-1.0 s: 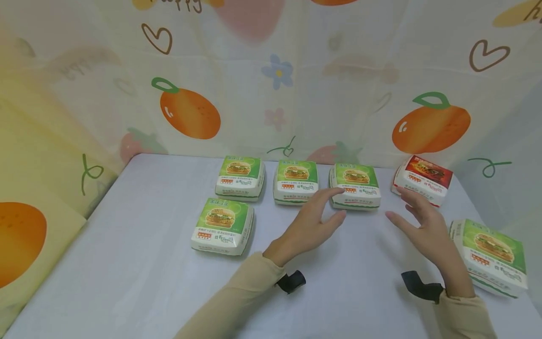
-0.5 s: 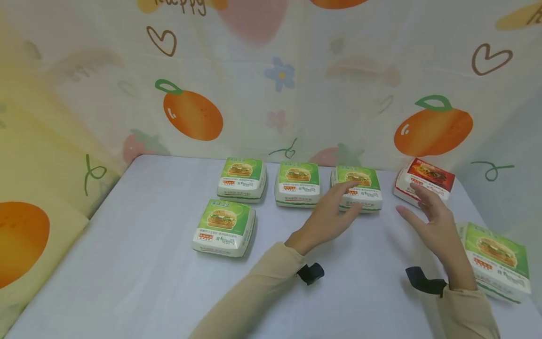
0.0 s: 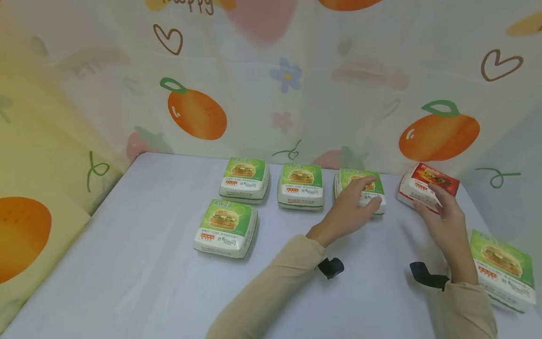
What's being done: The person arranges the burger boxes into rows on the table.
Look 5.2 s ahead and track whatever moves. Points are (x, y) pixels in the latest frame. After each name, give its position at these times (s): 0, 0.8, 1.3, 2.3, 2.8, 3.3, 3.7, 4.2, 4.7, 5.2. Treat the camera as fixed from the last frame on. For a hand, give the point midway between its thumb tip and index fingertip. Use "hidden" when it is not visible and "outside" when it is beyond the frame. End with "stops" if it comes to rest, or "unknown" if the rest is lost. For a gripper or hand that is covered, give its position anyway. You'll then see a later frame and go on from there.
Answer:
red burger box: (429, 187) (428, 187) (430, 187) (430, 194) (430, 197) (429, 199) (428, 202) (426, 205) (428, 212) (430, 218)
left hand: (373, 187) (389, 188) (402, 194) (392, 196) (391, 197) (387, 195) (369, 192) (366, 193) (391, 207) (405, 224)
right hand: (415, 191) (429, 188) (441, 189) (442, 197) unknown

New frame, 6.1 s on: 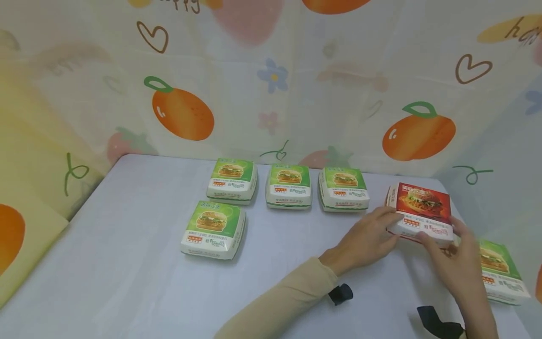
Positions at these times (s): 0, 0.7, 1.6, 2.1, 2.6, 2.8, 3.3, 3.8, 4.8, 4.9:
red burger box: (419, 213) (397, 208) (347, 218) (319, 225) (301, 234) (297, 237) (288, 238) (286, 238) stops
left hand: (394, 226) (370, 222) (324, 234) (298, 241) (281, 250) (276, 250) (270, 252) stops
right hand: (428, 223) (408, 222) (361, 232) (333, 238) (314, 247) (310, 249) (303, 251) stops

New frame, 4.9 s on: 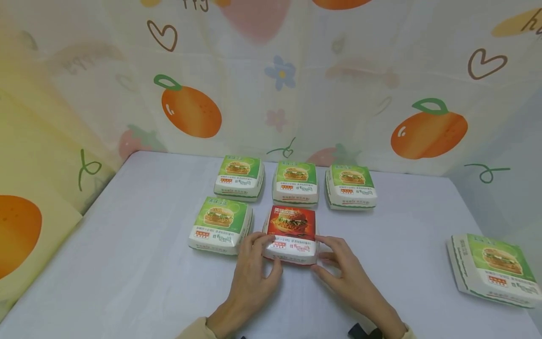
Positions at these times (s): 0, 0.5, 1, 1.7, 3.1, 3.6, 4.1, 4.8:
green burger box: (495, 269) (495, 269) (495, 269) (495, 269) (495, 269) (495, 269) (490, 267) (468, 263)
left hand: (272, 249) (277, 247) (306, 247) (365, 252) (427, 249) (431, 254) (431, 261) (437, 270)
right hand: (307, 251) (318, 248) (348, 245) (395, 242) unknown

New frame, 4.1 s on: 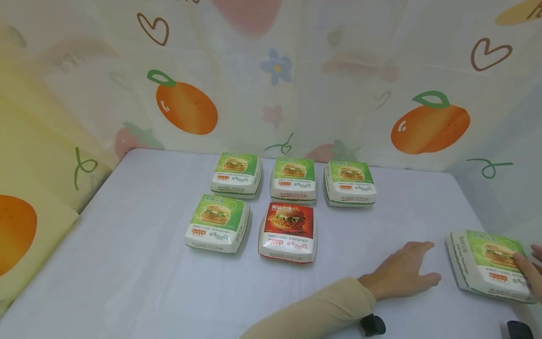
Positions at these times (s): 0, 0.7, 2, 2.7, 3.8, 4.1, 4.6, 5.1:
green burger box: (492, 266) (470, 261) (422, 238) (394, 240) (363, 238) stops
left hand: (431, 258) (437, 267) (394, 252) (367, 250) (340, 244) (336, 240) stops
right hand: (527, 246) (497, 247) (444, 222) (410, 224) (377, 226) stops

